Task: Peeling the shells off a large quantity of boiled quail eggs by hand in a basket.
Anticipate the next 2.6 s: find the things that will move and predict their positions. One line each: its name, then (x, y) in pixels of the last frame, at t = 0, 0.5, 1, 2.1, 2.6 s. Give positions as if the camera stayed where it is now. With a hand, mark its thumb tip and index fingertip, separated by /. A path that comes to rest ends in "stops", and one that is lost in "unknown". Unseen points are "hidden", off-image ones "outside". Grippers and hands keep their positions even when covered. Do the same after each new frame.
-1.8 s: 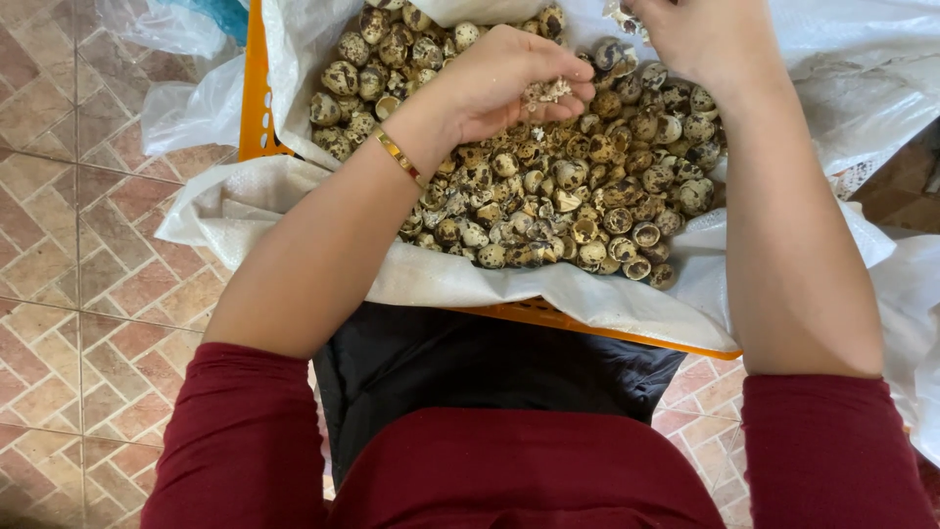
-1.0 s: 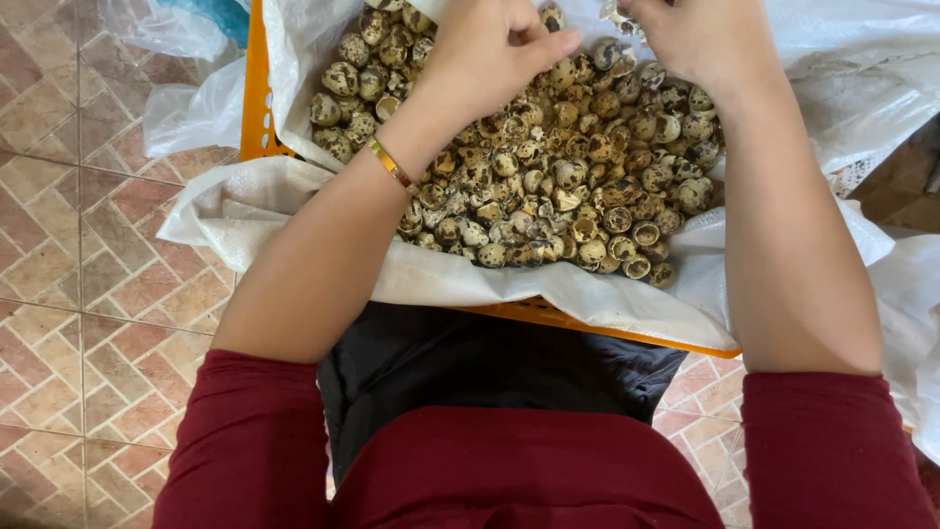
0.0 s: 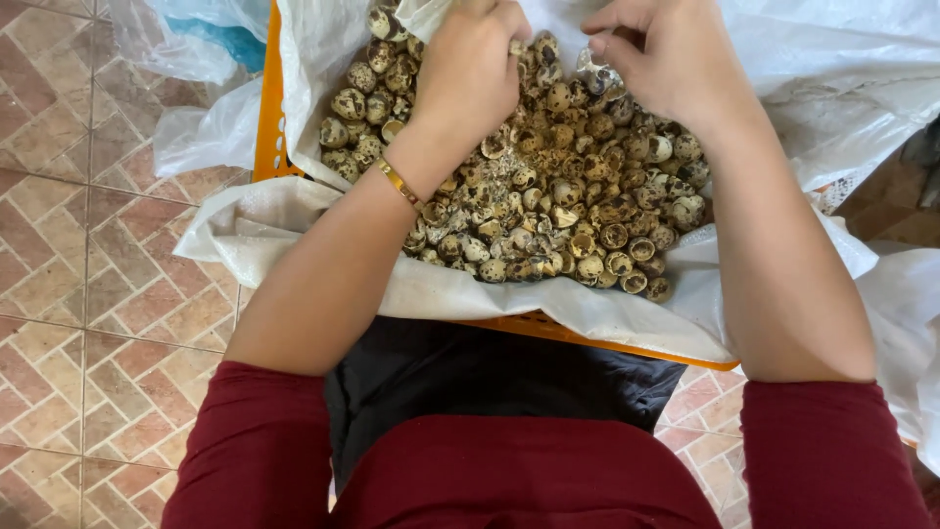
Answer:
left hand: (505, 59)/(521, 48) (518, 135)/(517, 147) (539, 49)/(538, 62) (540, 156)/(546, 161) (548, 150)/(555, 153)
right hand: (593, 40)/(587, 28) (599, 27)/(588, 29) (604, 19)/(590, 17) (597, 25)/(606, 24) (595, 26)/(586, 36)

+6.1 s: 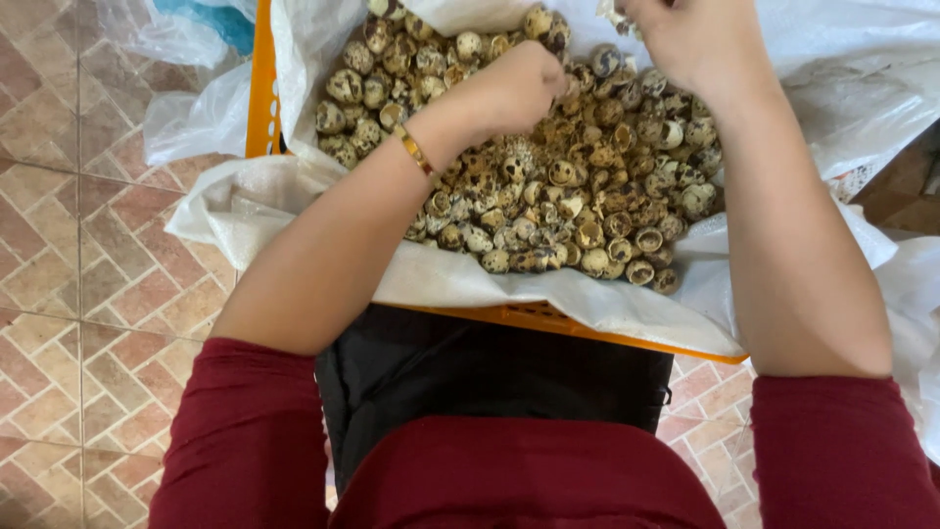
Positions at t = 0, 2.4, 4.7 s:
white broken eggshell piece: (615, 16) (618, 24) (603, 36)
left hand: (561, 88)/(551, 127) (527, 122)/(540, 132) (562, 26)/(578, 41)
right hand: outside/(647, 9) outside/(670, 19) (601, 16)/(598, 8)

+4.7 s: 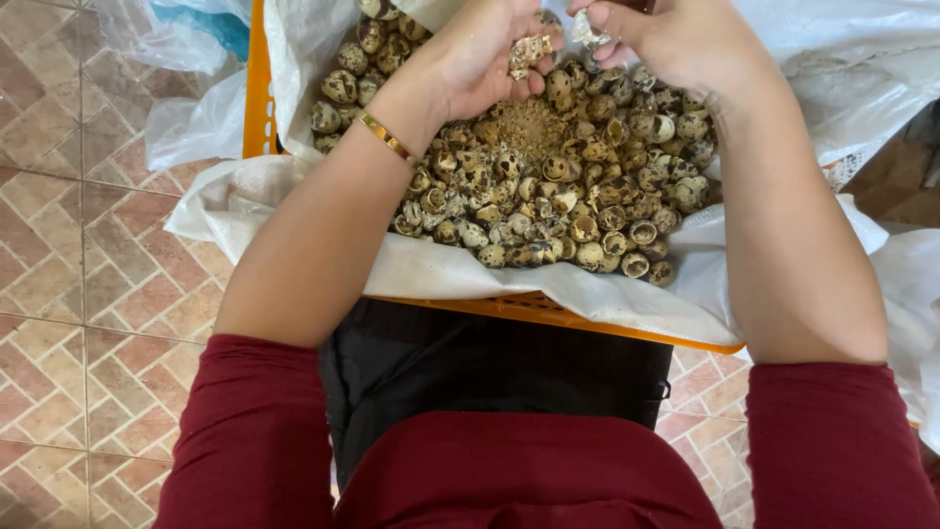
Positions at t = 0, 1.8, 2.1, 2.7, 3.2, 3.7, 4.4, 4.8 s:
clump of crushed speckled eggshell: (529, 54) (524, 51) (552, 51) (556, 68) (555, 60) (539, 91) (540, 70) (534, 90)
left hand: (547, 20)/(564, 35) outside/(545, 36) (565, 49)/(581, 51) (569, 53)/(576, 12) (578, 23)/(577, 30) outside/(579, 59) outside/(581, 78) outside/(582, 92)

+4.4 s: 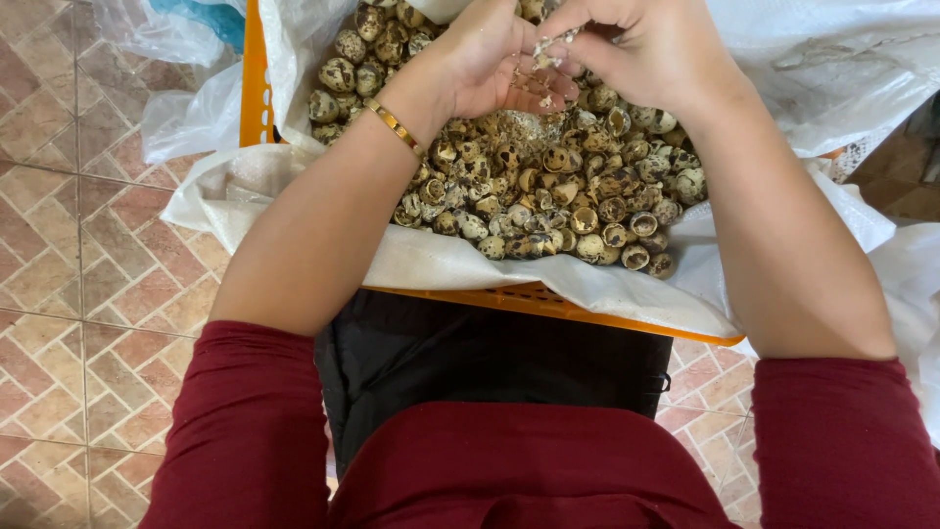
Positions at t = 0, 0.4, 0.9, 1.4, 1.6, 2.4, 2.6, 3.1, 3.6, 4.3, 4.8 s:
clump of crushed speckled eggshell: (542, 59) (536, 79) (533, 70) (534, 81) (537, 81) (538, 89) (538, 87) (526, 88) stops
left hand: outside/(584, 67) outside/(585, 80) outside/(590, 42) outside/(590, 58) outside/(601, 50) outside/(591, 52) outside/(594, 48) outside/(588, 43) outside/(581, 70) outside/(584, 64) outside/(585, 75)
right hand: (559, 34)/(540, 34) (530, 56)/(559, 60) (553, 39)/(515, 35) (537, 53)/(555, 60) (541, 47)/(587, 58) (527, 75)/(548, 72) (532, 61)/(525, 57) (545, 95)/(532, 74) (542, 52)/(553, 58) (542, 52)/(561, 63) (534, 65)/(596, 86)

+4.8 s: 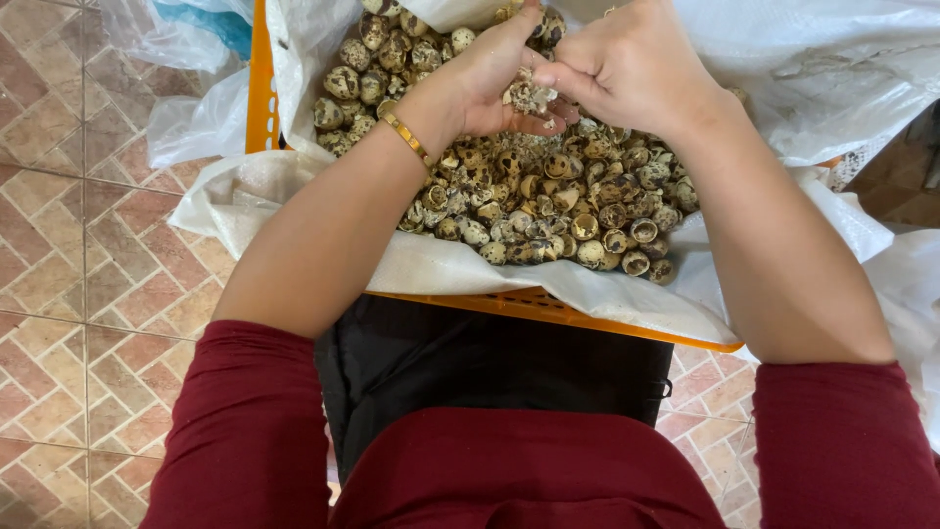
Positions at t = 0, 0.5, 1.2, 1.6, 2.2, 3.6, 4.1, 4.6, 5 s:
left hand: outside/(583, 83) outside/(580, 89) outside/(584, 68) outside/(585, 74) outside/(584, 82) (546, 7)/(534, 59) (535, 18)/(559, 30) (540, 13)/(553, 23) outside/(577, 47)
right hand: (533, 73)/(594, 94) (533, 68)/(599, 85) (547, 61)/(536, 61) (546, 63)/(532, 61) (535, 64)/(587, 89) (564, 20)/(572, 29) (544, 142)/(522, 138) (552, 149)/(536, 163) (549, 74)/(535, 64)

